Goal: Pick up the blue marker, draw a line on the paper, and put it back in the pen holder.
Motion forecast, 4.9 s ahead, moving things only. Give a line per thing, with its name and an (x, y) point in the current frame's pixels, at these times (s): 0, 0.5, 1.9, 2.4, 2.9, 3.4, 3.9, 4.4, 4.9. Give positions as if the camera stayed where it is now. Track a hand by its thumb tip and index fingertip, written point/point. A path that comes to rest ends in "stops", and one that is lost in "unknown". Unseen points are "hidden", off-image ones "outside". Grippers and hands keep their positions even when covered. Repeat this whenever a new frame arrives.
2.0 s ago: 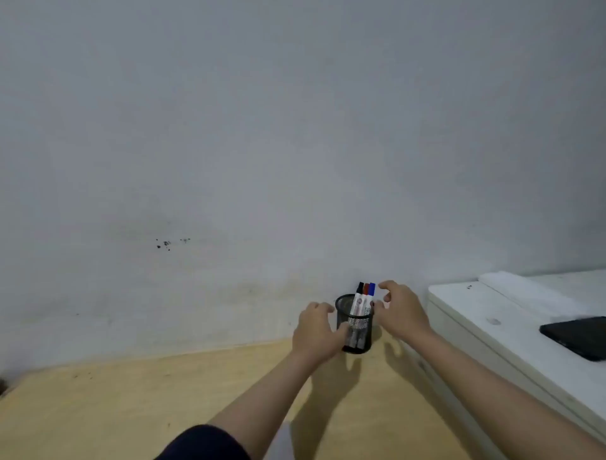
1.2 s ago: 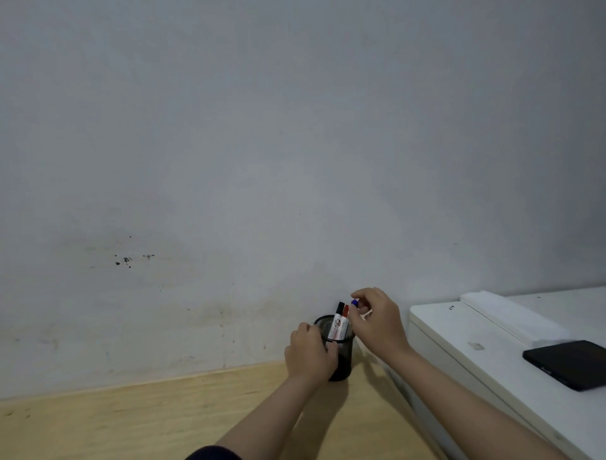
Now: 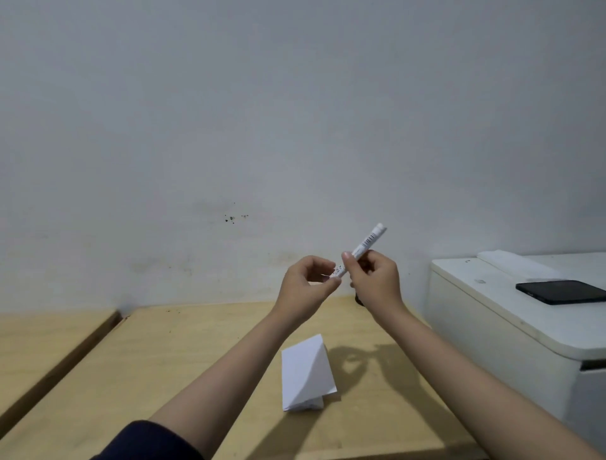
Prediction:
blue marker: (356, 253) (354, 265) (313, 316) (312, 330) (308, 334) (308, 333) (332, 322) (345, 320) (333, 328)
blue marker cap: (338, 282) (319, 289) (292, 334) (292, 334) (292, 334) (292, 334) (292, 334) (299, 318) (303, 309)
left hand: (341, 279)/(335, 272) (317, 293)/(322, 297) (282, 347)/(281, 342) (291, 361)/(286, 360) (290, 360)/(285, 362) (290, 361)/(284, 362) (288, 338)/(281, 343) (300, 319)/(306, 315) (302, 305)/(302, 300)
right hand: (346, 252)/(349, 267) (345, 264)/(341, 266) (299, 315)/(297, 315) (291, 328)/(301, 335) (292, 338)/(301, 342) (291, 341)/(303, 340) (314, 311)/(322, 318) (323, 312)/(327, 313) (311, 320)/(314, 315)

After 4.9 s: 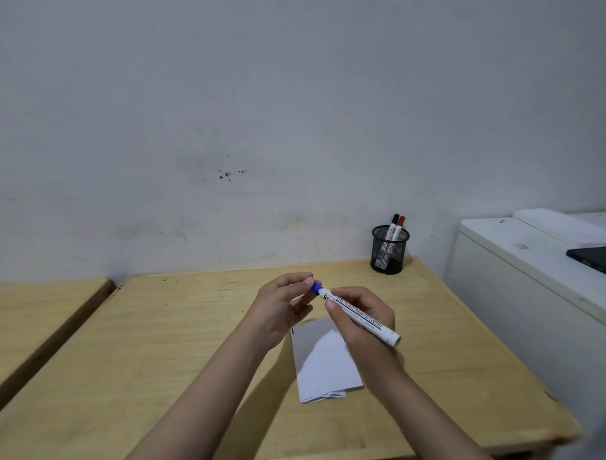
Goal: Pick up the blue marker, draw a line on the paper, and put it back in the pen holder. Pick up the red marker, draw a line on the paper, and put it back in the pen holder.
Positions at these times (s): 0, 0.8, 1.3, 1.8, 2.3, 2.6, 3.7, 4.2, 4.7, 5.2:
blue marker: (357, 315) (351, 296) (359, 274) (415, 203) (400, 237) (396, 241) stops
red marker: (392, 243) (392, 243) (392, 243) (392, 243) (392, 243) (391, 237) (362, 244) (372, 257) (383, 266) (373, 289)
blue marker cap: (316, 286) (309, 278) (344, 255) (433, 180) (408, 220) stops
red marker cap: (401, 221) (401, 221) (401, 221) (401, 221) (401, 221) (398, 217) hidden (329, 289) (272, 303) (268, 323)
left hand: (315, 282)/(315, 275) (304, 273)/(302, 267) (343, 247)/(339, 246) (381, 230)/(373, 224) (388, 232)/(377, 233) (388, 233)/(377, 234) (346, 276)/(338, 270) (337, 296)/(335, 289) (278, 310)/(281, 297) (265, 335)/(266, 316)
right hand: (328, 302)/(331, 296) (313, 304)/(320, 294) (353, 277)/(349, 252) (419, 195)/(434, 175) (402, 229)/(405, 213) (394, 219)/(397, 218) (354, 239)/(352, 245) (347, 256)/(346, 264) (363, 261)/(357, 270) (347, 288)/(350, 292)

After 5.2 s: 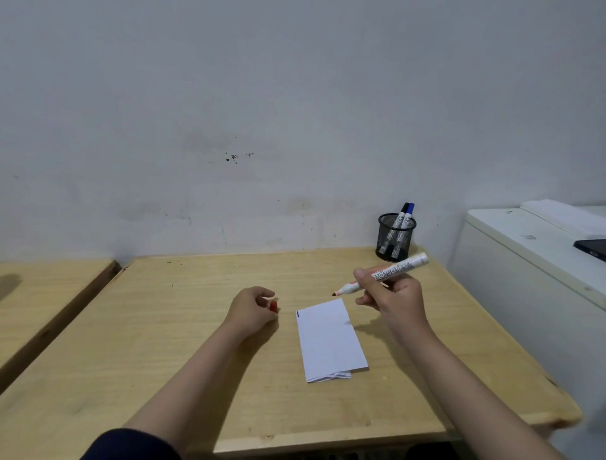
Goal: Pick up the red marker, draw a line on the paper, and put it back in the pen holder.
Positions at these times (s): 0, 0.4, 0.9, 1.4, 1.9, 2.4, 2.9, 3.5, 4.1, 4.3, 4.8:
red marker: (382, 274) (346, 278) (333, 292) (329, 294) (327, 292) (337, 290) (348, 283) (364, 277) (353, 273) (369, 257) (428, 192)
red marker cap: (274, 306) (273, 306) (273, 306) (273, 306) (273, 306) (274, 306) (285, 285) (311, 283) (327, 257) (347, 240) (447, 167)
left hand: (271, 318)/(272, 299) (307, 335)/(300, 324) (312, 345)/(305, 335) (310, 341)/(306, 334) (310, 341)/(306, 337) (283, 305)/(280, 286) (287, 292)/(285, 284) (314, 291)/(314, 281) (335, 259)/(333, 257) (357, 243)/(354, 239) (399, 219)/(389, 217)
right hand: (356, 272)/(359, 276) (322, 266)/(320, 276) (309, 289)/(319, 298) (309, 296)/(317, 302) (307, 300)/(317, 302) (310, 281)/(322, 290) (323, 263)/(324, 281) (330, 263)/(341, 284) (349, 269)/(366, 264) (360, 262)/(362, 239) (433, 178)/(450, 164)

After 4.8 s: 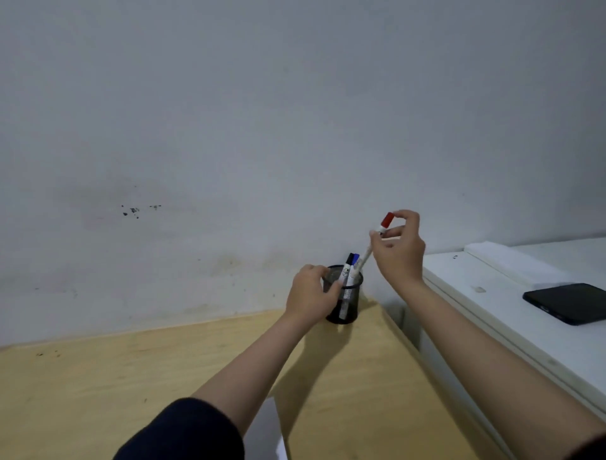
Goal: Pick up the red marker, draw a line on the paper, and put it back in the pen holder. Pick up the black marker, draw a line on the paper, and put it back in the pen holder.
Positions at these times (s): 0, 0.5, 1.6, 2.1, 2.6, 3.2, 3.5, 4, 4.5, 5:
red marker: (370, 248) (355, 282) (351, 285) stops
black marker: (343, 279) (343, 279) (301, 337) (293, 421) (304, 425) (336, 418) (318, 437) (290, 374) (265, 380) (263, 382)
red marker cap: (387, 220) (361, 261) stops
black marker cap: (350, 258) (350, 258) (307, 373) (270, 443) outside (158, 444) (174, 422) (166, 435) stops
left hand: (340, 280)/(331, 275) (346, 280)/(330, 281) (301, 341)/(312, 349) outside outside (175, 430)/(174, 420) (185, 422)/(190, 408) (186, 431)/(182, 425) outside/(213, 448) outside/(216, 450)
right hand: (374, 231)/(391, 215) (354, 274)/(359, 253) (308, 388)/(314, 374) (276, 426)/outside outside (288, 453)/(284, 456) outside (237, 385)/(247, 397) (224, 397)/(235, 417) (227, 403)/(237, 421)

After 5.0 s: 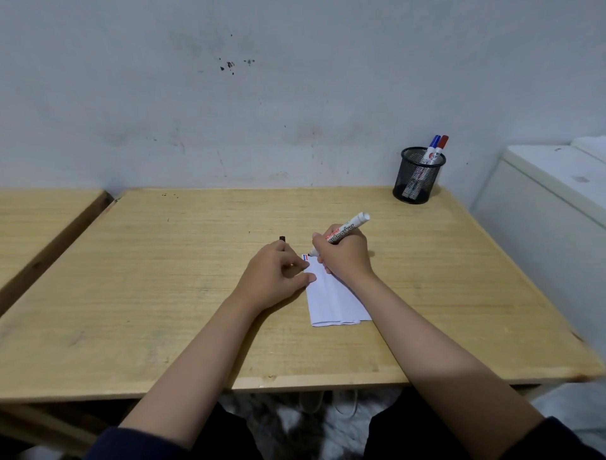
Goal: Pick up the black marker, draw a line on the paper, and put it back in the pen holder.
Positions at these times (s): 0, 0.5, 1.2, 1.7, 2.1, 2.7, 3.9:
black marker: (340, 234) (349, 235) (358, 231) (359, 219) (356, 222) (326, 221) (437, 163)
black marker cap: (282, 239) (282, 239) (290, 241) (308, 237) (303, 240) (290, 220) (451, 134)
left hand: (314, 276)/(309, 265) (314, 275)/(307, 265) (287, 244)/(288, 241) (305, 244)/(304, 239) (299, 244)/(300, 238) (290, 218)/(288, 218) (423, 158)/(409, 153)
right hand: (317, 237)/(323, 251) (323, 237)/(328, 246) (326, 220)/(331, 236) (324, 213)/(328, 228) (313, 216)/(326, 236) (325, 220)/(337, 218) (438, 155)/(446, 134)

